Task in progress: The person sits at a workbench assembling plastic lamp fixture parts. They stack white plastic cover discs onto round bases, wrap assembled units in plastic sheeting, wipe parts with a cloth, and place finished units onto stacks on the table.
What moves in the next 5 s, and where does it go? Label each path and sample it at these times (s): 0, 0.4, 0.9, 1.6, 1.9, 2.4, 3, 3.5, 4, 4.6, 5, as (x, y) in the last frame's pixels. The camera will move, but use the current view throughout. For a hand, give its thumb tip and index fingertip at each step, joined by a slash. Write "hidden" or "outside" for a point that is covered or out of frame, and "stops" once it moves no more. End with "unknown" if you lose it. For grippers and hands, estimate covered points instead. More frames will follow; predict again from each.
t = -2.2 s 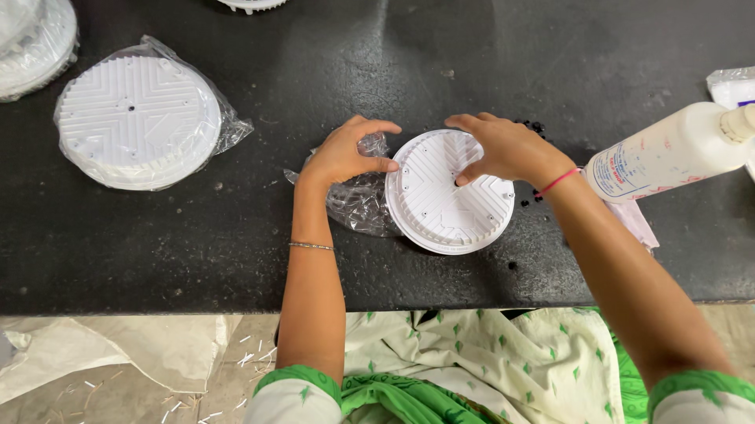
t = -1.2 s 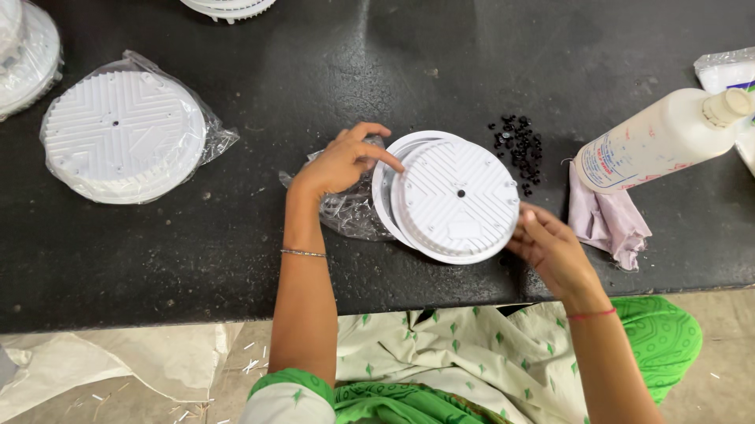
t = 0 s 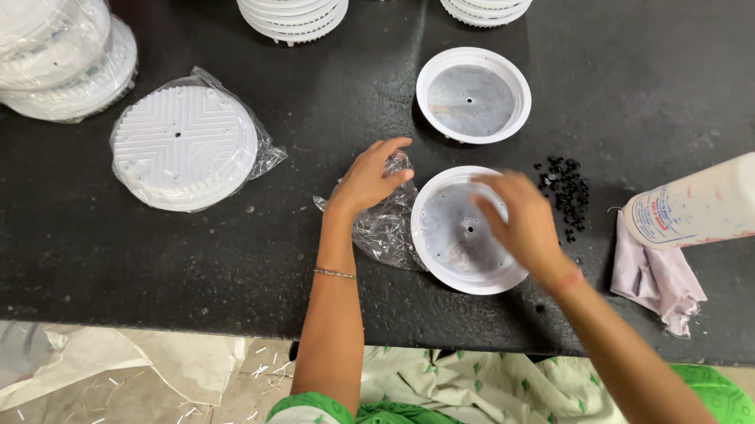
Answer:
white round ribbed lamp housing: (472, 230) (488, 225) (455, 233) (430, 221) (429, 222) (430, 220) (436, 219) (435, 219) (435, 219) (434, 218) (467, 199)
clear plastic bag: (380, 224) (391, 222) (374, 245) (380, 281) (379, 284) (381, 284) (388, 281) (387, 281) (385, 282) (386, 284) (394, 253)
small black grommet: hidden hidden hidden hidden hidden (544, 199) (446, 219) (445, 219) (443, 220) (450, 220) (456, 220)
left hand: (409, 174)/(407, 141) (415, 154)/(410, 145) (414, 146)/(425, 147) (411, 151)/(415, 163) (413, 150)/(416, 164) (413, 152)/(409, 164) (417, 150)/(414, 164) (418, 151)/(415, 165) (417, 149)/(413, 161) (420, 149)/(416, 154) (390, 128)/(407, 149)
right hand: (475, 200)/(474, 181) (482, 281)/(477, 262) (533, 244)/(508, 229) (545, 197)/(548, 191) (545, 216)/(549, 211) (544, 203)/(550, 195) (454, 229)/(448, 213) (451, 229)/(447, 212) (446, 223)/(444, 147) (445, 226)/(450, 148) (513, 173)/(500, 165)

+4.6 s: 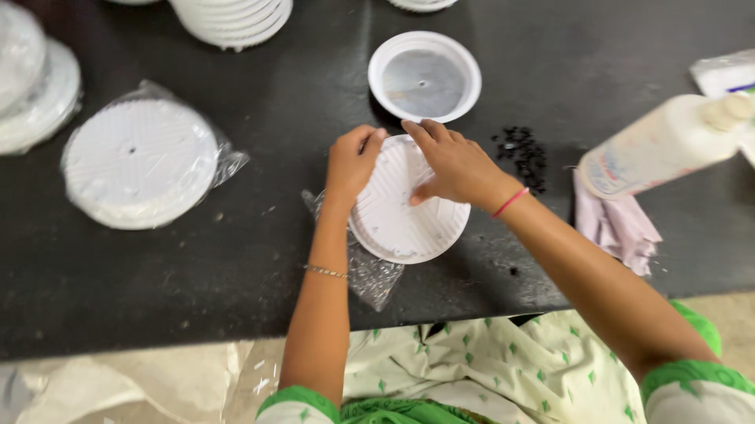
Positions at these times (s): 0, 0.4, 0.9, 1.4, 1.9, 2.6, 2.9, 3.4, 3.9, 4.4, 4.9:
white round ribbed lamp housing: (408, 199) (435, 175) (438, 50) (428, 74) stops
clear plastic bag: (368, 266) (373, 235) (367, 213) (374, 203) (410, 190) (99, 348) hidden hidden hidden hidden hidden
white round ribbed lamp housing: (139, 161) (139, 161) (139, 161) (139, 161) (139, 161) (139, 161) (139, 161) (139, 161) (139, 161) (139, 161) (308, 192)
clear plastic bag: (147, 159) (147, 159) (147, 159) (147, 159) (147, 159) (147, 159) (147, 159) (147, 159) (147, 159) (147, 159) (312, 189)
left hand: (382, 131)/(380, 137) (351, 114)/(371, 133) (346, 114)/(356, 127) (322, 106)/(323, 111) (388, 139)/(389, 138) (111, 378)/(98, 365) (148, 344)/(124, 364) (204, 293)/(216, 293) (124, 377)/(111, 375) (66, 136)/outside (299, 171)/(247, 142)
right hand: (416, 202)/(411, 126) (468, 138)/(457, 133) (429, 103)/(429, 90) (409, 125)/(415, 104) (440, 196)/(436, 174) (334, 239)/(322, 226) (317, 259)/(311, 256) (312, 255)/(305, 252) (312, 257)/(306, 253) (321, 266)/(314, 261) (349, 258)/(344, 254)

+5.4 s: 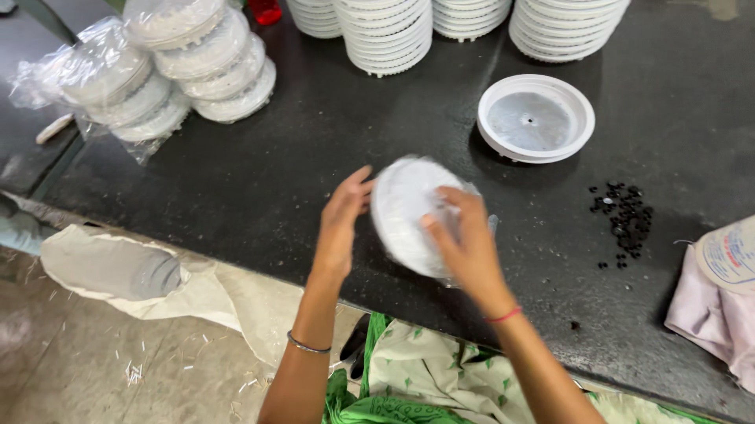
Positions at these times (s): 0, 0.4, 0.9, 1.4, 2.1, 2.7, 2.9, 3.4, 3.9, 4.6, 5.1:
white round ribbed lamp housing: (421, 217) (484, 220) (491, 235) (467, 233) (445, 237) (450, 251) (452, 252) (458, 259) (521, 242) (503, 235) (503, 235)
white round ribbed lamp housing: hidden (504, 223) (509, 236) (490, 236) (468, 243) hidden hidden hidden hidden hidden hidden
clear plastic bag: (429, 219) (496, 224) (501, 237) (487, 234) (466, 249) (456, 255) (467, 258) (478, 268) (430, 244) (437, 218) (433, 218)
left hand: (356, 189)/(367, 173) (491, 222)/(493, 181) (499, 237)/(499, 230) (428, 222)/(420, 218) (457, 183)/(458, 180) (530, 229)/(532, 220) (458, 208)/(461, 183) (424, 197)/(428, 209) (418, 189)/(402, 165) (433, 174)/(441, 181) (462, 175)/(444, 173)
right hand: (426, 220)/(439, 188) (505, 230)/(507, 179) (518, 237)/(518, 228) (561, 243)/(560, 241) (574, 250)/(574, 243) (525, 251)/(523, 240) (521, 253)/(514, 249) (526, 255)/(525, 260) (597, 256)/(587, 259) (609, 221)/(611, 212) (587, 188)/(590, 184)

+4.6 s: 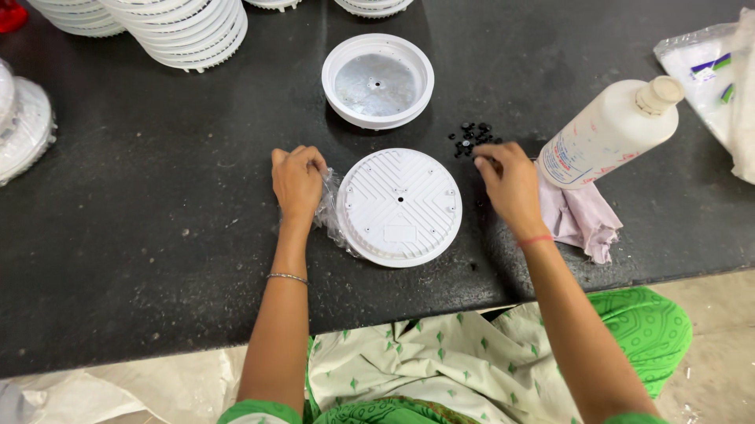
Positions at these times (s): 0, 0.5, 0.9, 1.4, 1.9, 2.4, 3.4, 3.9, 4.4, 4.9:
white round ribbed lamp housing: (399, 206) (399, 206) (399, 206) (399, 206) (399, 206) (399, 206) (401, 206) (486, 215) (396, 66) (372, 69)
clear plastic bag: (332, 210) (328, 212) (324, 224) (326, 227) (327, 226) (321, 230) stops
small black grommet: hidden hidden (404, 185) (395, 196) (395, 195) (396, 197) (397, 201) (475, 206) hidden hidden
left hand: (311, 165)/(322, 170) (340, 158)/(321, 162) (343, 167)/(335, 151) (344, 168)/(335, 155) (344, 169)/(335, 156) (340, 174)/(335, 160) (319, 185)/(339, 182) (327, 183)/(340, 154) (334, 183)/(340, 158) (334, 181)/(339, 157)
right hand: (479, 161)/(478, 152) (454, 135)/(455, 130) (413, 188)/(411, 181) (404, 196)/(400, 193) (402, 201)/(398, 196) (398, 194)/(385, 139) (430, 192)/(440, 145) (547, 215)/(537, 203) (397, 115)/(397, 103) (377, 116)/(372, 108)

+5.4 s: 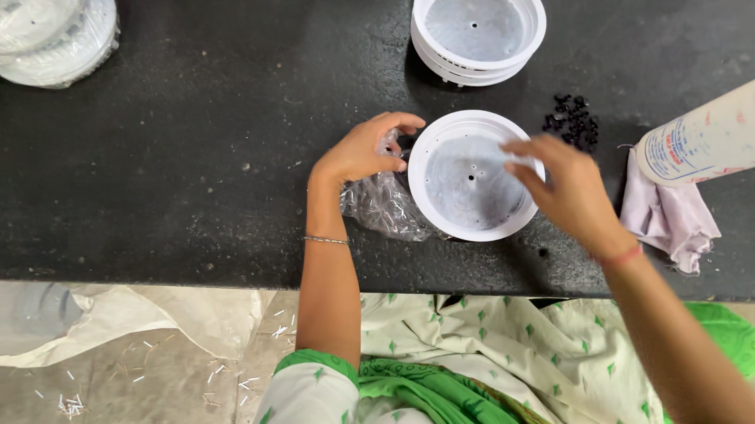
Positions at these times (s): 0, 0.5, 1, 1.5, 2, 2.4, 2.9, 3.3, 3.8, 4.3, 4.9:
white round ribbed lamp housing: (475, 175) (486, 160) (457, 178) (428, 172) (437, 169) (441, 169) stops
clear plastic bag: (381, 203) (394, 197) (376, 185) (372, 195) (374, 200) (376, 198) (377, 198) (376, 200) (375, 200) (377, 199) (381, 204)
small black grommet: hidden hidden hidden hidden (535, 91) (449, 162) stops
left hand: (402, 169)/(421, 127) (397, 159)/(416, 124) (410, 123)/(416, 106) (399, 112)/(406, 111) (403, 110)/(410, 110) (406, 109)/(411, 108) (406, 109)/(412, 109) (405, 111)/(410, 110) (406, 111)/(411, 110) (405, 112)/(412, 111) (403, 107)/(411, 105)
right hand: (510, 170)/(506, 146) (500, 219)/(495, 207) (532, 170)/(517, 167) (570, 88)/(573, 79) (538, 95)/(536, 90) (459, 159)/(457, 154) (455, 157)/(452, 155) (453, 161)/(451, 153) (451, 162)/(459, 153) (456, 157)/(463, 148) (449, 163)/(464, 152)

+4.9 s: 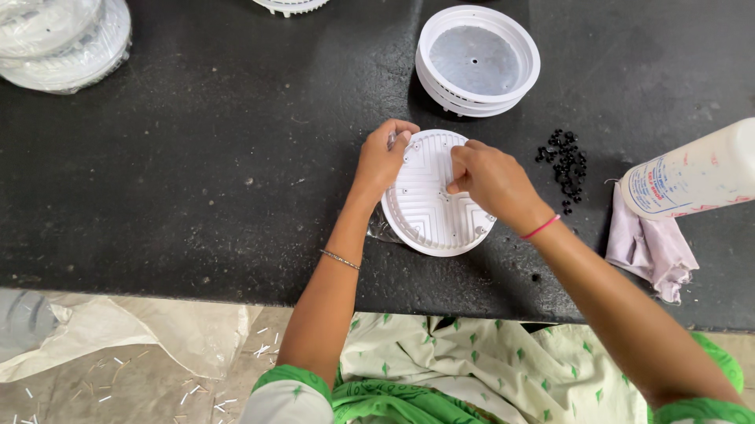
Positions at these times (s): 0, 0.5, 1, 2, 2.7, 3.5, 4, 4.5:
white round ribbed lamp housing: (440, 193) (449, 188) (501, 18) (468, 64) (468, 64) hidden hidden hidden
clear plastic bag: (380, 225) (380, 222) (408, 171) (399, 176) (47, 322) hidden hidden hidden
small black grommet: (448, 190) (457, 202) hidden hidden hidden hidden hidden hidden
left hand: (406, 133)/(414, 131) (424, 131)/(435, 129) (429, 158)/(396, 113) (404, 199)/(416, 160) (90, 325)/(82, 316) (255, 270)/(260, 270) (257, 296)/(261, 299) (195, 343)/(175, 330)
right hand: (449, 189)/(464, 179) (490, 145)/(488, 137) (530, 59)/(545, 41) (461, 154)/(460, 125) (462, 178)/(460, 177) (481, 173)/(474, 169) stops

